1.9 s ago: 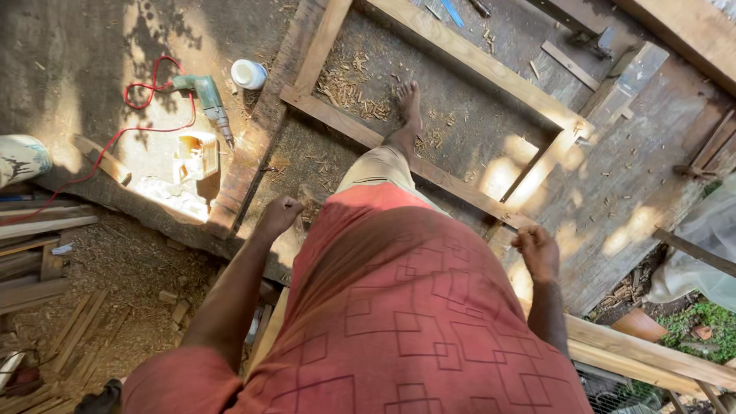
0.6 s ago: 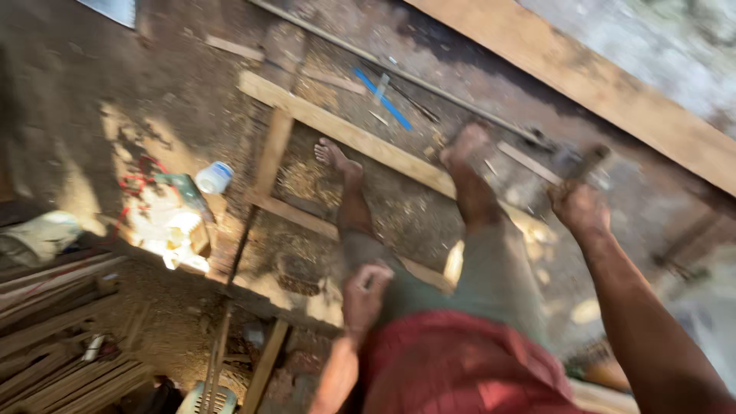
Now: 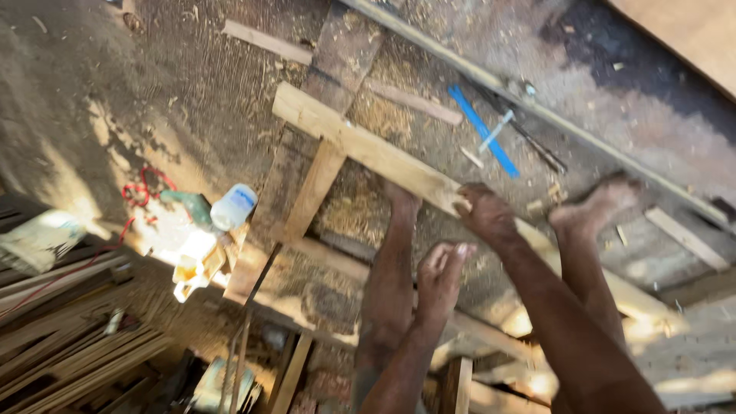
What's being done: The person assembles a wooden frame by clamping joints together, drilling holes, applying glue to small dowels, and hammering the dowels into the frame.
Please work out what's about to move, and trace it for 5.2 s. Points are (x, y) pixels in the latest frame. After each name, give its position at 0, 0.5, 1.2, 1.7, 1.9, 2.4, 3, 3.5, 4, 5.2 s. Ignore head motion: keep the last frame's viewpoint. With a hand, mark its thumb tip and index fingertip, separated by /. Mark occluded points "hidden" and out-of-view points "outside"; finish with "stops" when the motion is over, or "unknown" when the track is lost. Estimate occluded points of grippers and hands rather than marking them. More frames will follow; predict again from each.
wooden frame: (443, 193) (419, 186) (413, 186) (411, 187) (410, 185) (408, 180) (409, 171) (418, 179) (418, 183) (432, 198)
long metal bar clamp: (506, 92) (506, 92) (506, 92) (506, 92) (506, 92) (506, 92) (506, 92) (506, 92) (506, 92) (587, 172)
left hand: (459, 255)/(466, 258) (426, 214)/(437, 215) (420, 209)/(431, 213) (356, 180)/(319, 181) (366, 168)/(309, 153) (370, 170)/(316, 152) (380, 158)/(317, 143) (377, 154)/(316, 143) (376, 161)/(322, 149) unknown
right hand: (454, 209)/(463, 194) (411, 202)/(423, 166) (408, 206)/(424, 178) (403, 198)/(429, 186) (404, 195)/(428, 181) (407, 194)/(431, 179) (417, 175)/(437, 163) (415, 172)/(431, 165) (418, 179)/(431, 166) (681, 244)/(697, 232)

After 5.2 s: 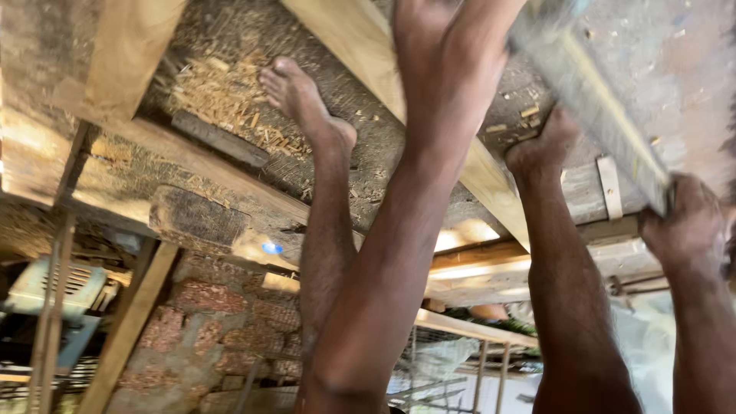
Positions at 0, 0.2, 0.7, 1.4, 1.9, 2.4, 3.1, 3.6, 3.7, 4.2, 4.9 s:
long metal bar clamp: (581, 98) (347, 148) (142, 201) (177, 124) (350, 12) (344, 31) (338, 51) (325, 71) (332, 64) (326, 59) (320, 67)
small dark wooden block: (219, 139) (219, 139) (219, 139) hidden hidden hidden hidden (231, 179) (222, 180) (218, 164) hidden
right hand: (642, 205)/(667, 196) (622, 216)/(644, 208) (381, 109)/(374, 92) (301, 37)/(289, 32) outside outside outside outside outside outside outside

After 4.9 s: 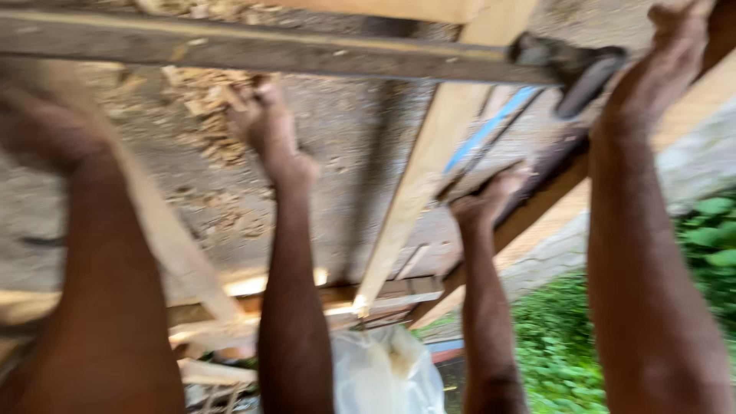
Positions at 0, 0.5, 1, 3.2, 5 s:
long metal bar clamp: (276, 48) (456, 49) (415, 39) hidden (441, 51)
left hand: (217, 93)/(187, 89) (256, 65)/(232, 74) (80, 63)/(41, 54) outside outside
right hand: (661, 51)/(645, 53) (533, 155)/(502, 142) (508, 169)/(521, 163) (500, 170)/(488, 154) (523, 160)/(515, 160)

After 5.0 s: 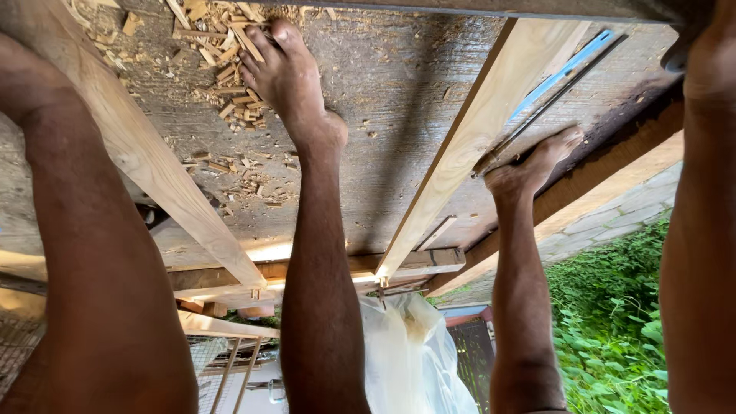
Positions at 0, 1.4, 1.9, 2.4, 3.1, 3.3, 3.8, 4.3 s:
long metal bar clamp: (483, 7) (316, 9) (358, 16) (335, 10) (311, 21) (310, 15) (302, 17) (472, 33)
right hand: (580, 133)/(564, 134) (586, 140)/(570, 130) (588, 136)/(571, 131) (577, 122)/(574, 136) (591, 150)/(568, 134) (586, 147)/(571, 137) (572, 131)/(575, 137) (579, 138)/(571, 136)

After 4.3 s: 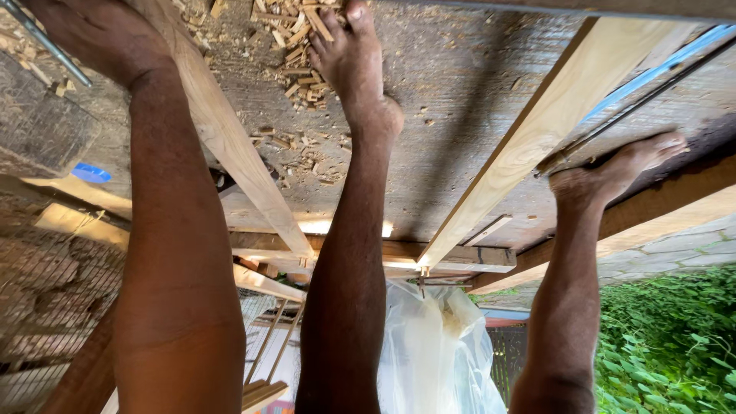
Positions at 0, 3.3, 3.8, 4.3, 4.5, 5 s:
long metal bar clamp: (563, 6) hidden hidden outside outside outside
long wooden-handled screwdriver: (633, 109) outside outside outside outside outside
right hand: (681, 140)/(671, 137) outside outside (731, 144)/(711, 146) (727, 139)/(706, 137) outside/(735, 107)

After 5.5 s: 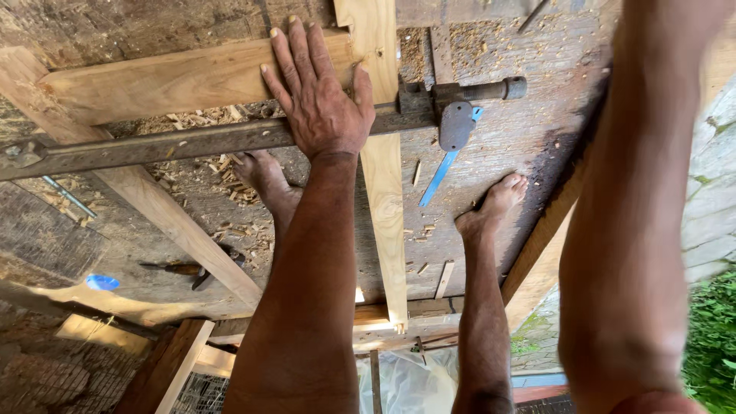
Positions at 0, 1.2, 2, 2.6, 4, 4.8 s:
long metal bar clamp: (219, 139) (225, 139) (226, 135) (203, 140) (204, 139) (217, 135)
long wooden-handled screwdriver: (535, 15) (497, 204) (491, 175) (574, 211) outside (572, 121)
left hand: (360, 71)/(305, 26) (360, 67)/(307, 22) (363, 66)/(307, 19) (350, 76)/(312, 25) (352, 90)/(306, 21) (349, 84)/(309, 21)
right hand: (506, 157)/(510, 147) (492, 255)/(489, 255) (480, 193)/(487, 182) (637, 275)/(645, 263) (517, 173)/(522, 177) (531, 175)/(537, 177)

